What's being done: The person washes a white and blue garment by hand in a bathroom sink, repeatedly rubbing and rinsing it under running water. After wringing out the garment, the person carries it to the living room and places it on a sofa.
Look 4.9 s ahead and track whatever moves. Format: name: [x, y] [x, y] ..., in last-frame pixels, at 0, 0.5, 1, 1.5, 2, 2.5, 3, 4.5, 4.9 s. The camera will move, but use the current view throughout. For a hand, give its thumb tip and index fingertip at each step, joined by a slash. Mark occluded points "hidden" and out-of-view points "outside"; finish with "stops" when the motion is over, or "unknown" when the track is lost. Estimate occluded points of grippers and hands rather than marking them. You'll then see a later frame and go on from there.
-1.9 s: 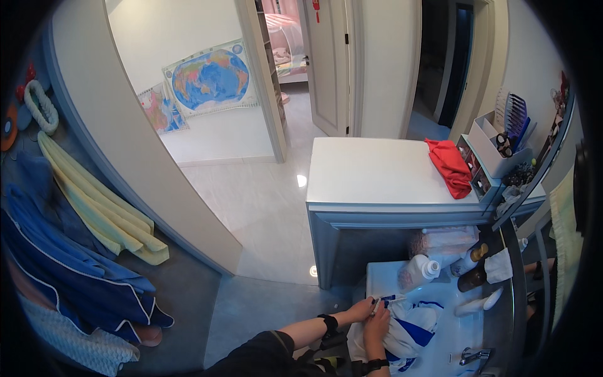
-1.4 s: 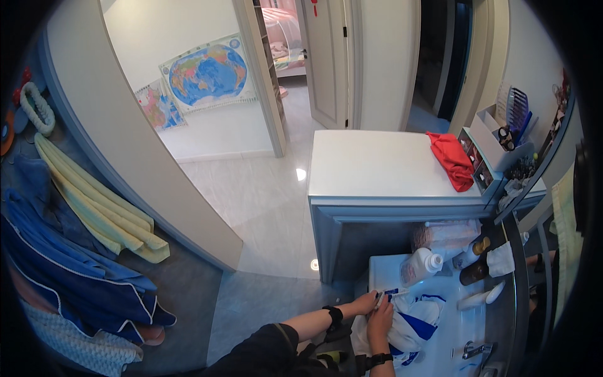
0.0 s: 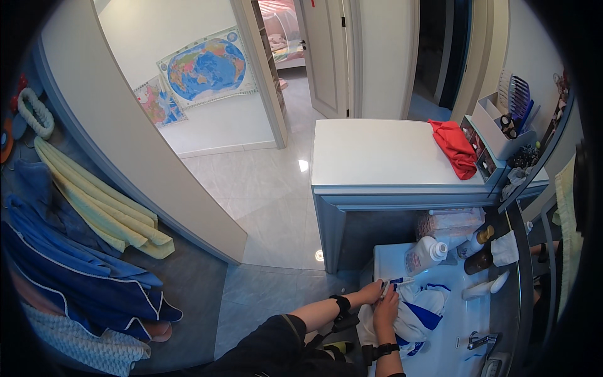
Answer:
white and blue garment: [407, 316] [407, 317] [407, 317] [414, 310] [420, 323] [412, 317] [416, 317] [411, 316] [410, 316]
left hand: [385, 287]/[381, 285] [385, 287]/[381, 285] [385, 287]/[381, 285] [431, 280]/[428, 290] [444, 291]/[434, 304] [428, 291]/[424, 299] [398, 293]/[397, 292] [396, 296]/[391, 295] [396, 296]/[390, 294]
right hand: [378, 301]/[393, 285] [377, 301]/[393, 285] [377, 301]/[392, 285] [421, 304]/[431, 302] [438, 307]/[436, 314] [432, 299]/[427, 305] [397, 299]/[404, 293] [396, 298]/[398, 295] [396, 298]/[399, 295]

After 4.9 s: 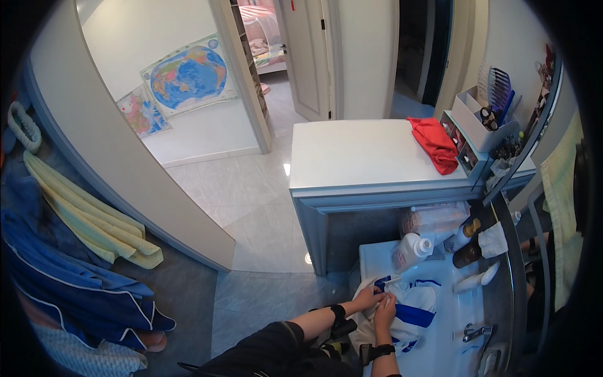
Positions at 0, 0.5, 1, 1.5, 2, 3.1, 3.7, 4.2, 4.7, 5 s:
white and blue garment: [401, 313] [414, 305] [407, 312] [404, 311] [405, 309] [396, 312] stops
left hand: [385, 294]/[380, 293] [408, 272]/[408, 274] [417, 282]/[420, 294] [396, 290]/[395, 289] [388, 289]/[393, 282] [382, 308]/[379, 302] [376, 308]/[368, 310] [375, 309]/[371, 308] stops
right hand: [386, 296]/[388, 293] [411, 283]/[414, 280] [419, 294]/[418, 297] [399, 287]/[396, 292] [389, 295]/[396, 285] [393, 303]/[392, 304] [383, 307]/[383, 308] stops

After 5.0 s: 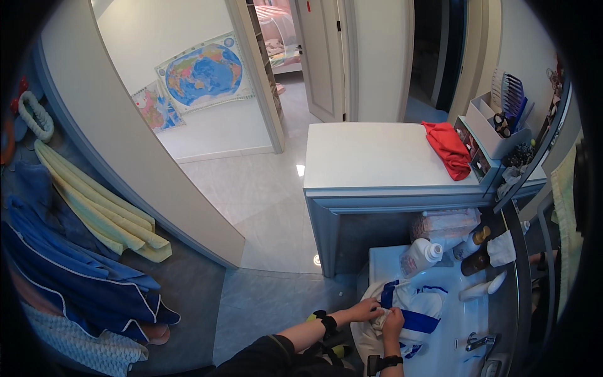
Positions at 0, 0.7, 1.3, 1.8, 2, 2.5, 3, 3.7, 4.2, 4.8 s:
left hand: [382, 313]/[378, 310] [382, 312]/[379, 310] [382, 312]/[378, 310] [384, 311]/[379, 309] [384, 312]/[378, 310] [385, 312]/[380, 309] [384, 313]/[381, 307] [386, 313]/[383, 308] [418, 272]/[418, 284] [408, 279]/[409, 290]
right hand: [391, 313]/[389, 312] [391, 312]/[390, 311] [391, 312]/[389, 311] [389, 306]/[393, 308] [390, 306]/[392, 309] [390, 306]/[392, 309] [391, 306]/[392, 309] [391, 304]/[393, 308] [419, 286]/[419, 295] [409, 288]/[408, 297]

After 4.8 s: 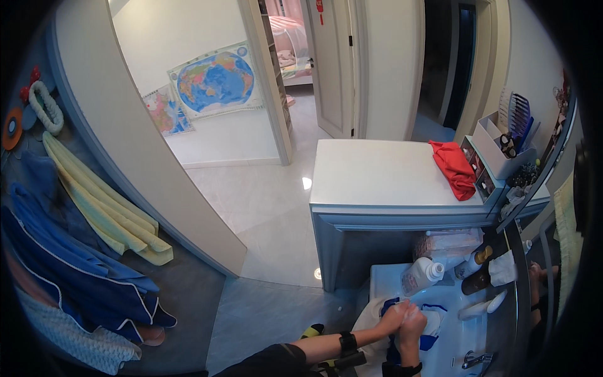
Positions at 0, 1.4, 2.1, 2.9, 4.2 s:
left hand: [408, 297]/[409, 308] [401, 307]/[396, 314] [402, 311]/[397, 316] [401, 312]/[395, 318] [376, 322]/[371, 321]
right hand: [409, 306]/[407, 314] [404, 306]/[399, 313] [404, 308]/[400, 314] [402, 312]/[397, 317] [380, 319]/[380, 324]

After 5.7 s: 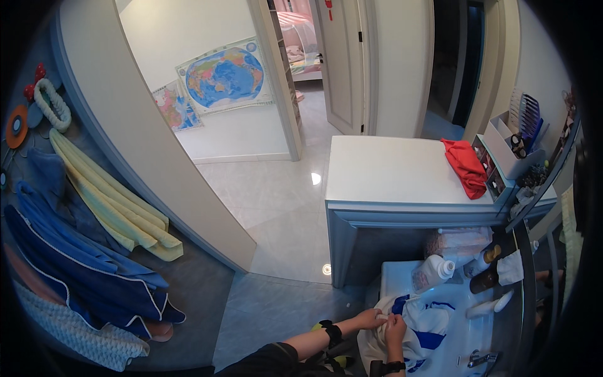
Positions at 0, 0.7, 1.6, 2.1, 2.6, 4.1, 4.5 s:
white and blue garment: [411, 332] [411, 334] [424, 349] [429, 350] [435, 348] [419, 333] [415, 324]
left hand: [386, 321]/[380, 314] [432, 312]/[430, 310] [452, 320]/[445, 333] [450, 337]/[440, 337] [449, 333]/[440, 335] [410, 326]/[407, 319] [393, 311]/[396, 300]
right hand: [392, 314]/[391, 319] [431, 317]/[432, 324] [455, 335]/[454, 337] [465, 339]/[453, 345] [460, 348]/[461, 348] [443, 326]/[438, 330] [381, 307]/[382, 303]

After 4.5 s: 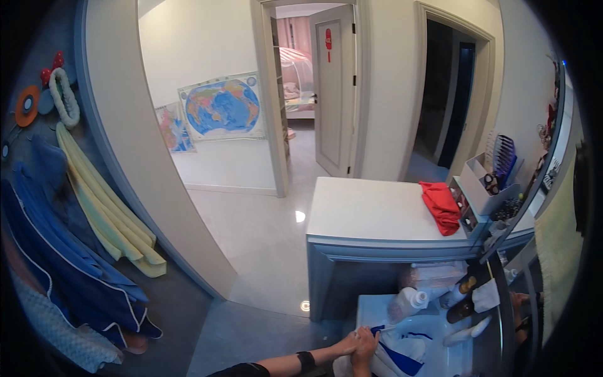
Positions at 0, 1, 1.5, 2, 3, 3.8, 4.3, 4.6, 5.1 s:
white and blue garment: [391, 352] [388, 354] [383, 356] [385, 357] [381, 356] [383, 356] [397, 360] [401, 363] [405, 372]
left hand: [368, 340]/[372, 330] [363, 343]/[368, 340] [355, 341]/[361, 339] [361, 335]/[364, 333] [354, 329]/[355, 330] [361, 326]/[364, 337] [375, 327]/[384, 337] [384, 334]/[394, 344] [404, 358]/[409, 366]
right hand: [356, 336]/[358, 332] [368, 337]/[365, 336] [383, 349]/[382, 346] [370, 340]/[373, 332] [373, 365]/[385, 364] [381, 361]/[382, 364] [372, 335]/[381, 329] [386, 344]/[400, 339] [398, 371]/[410, 366]

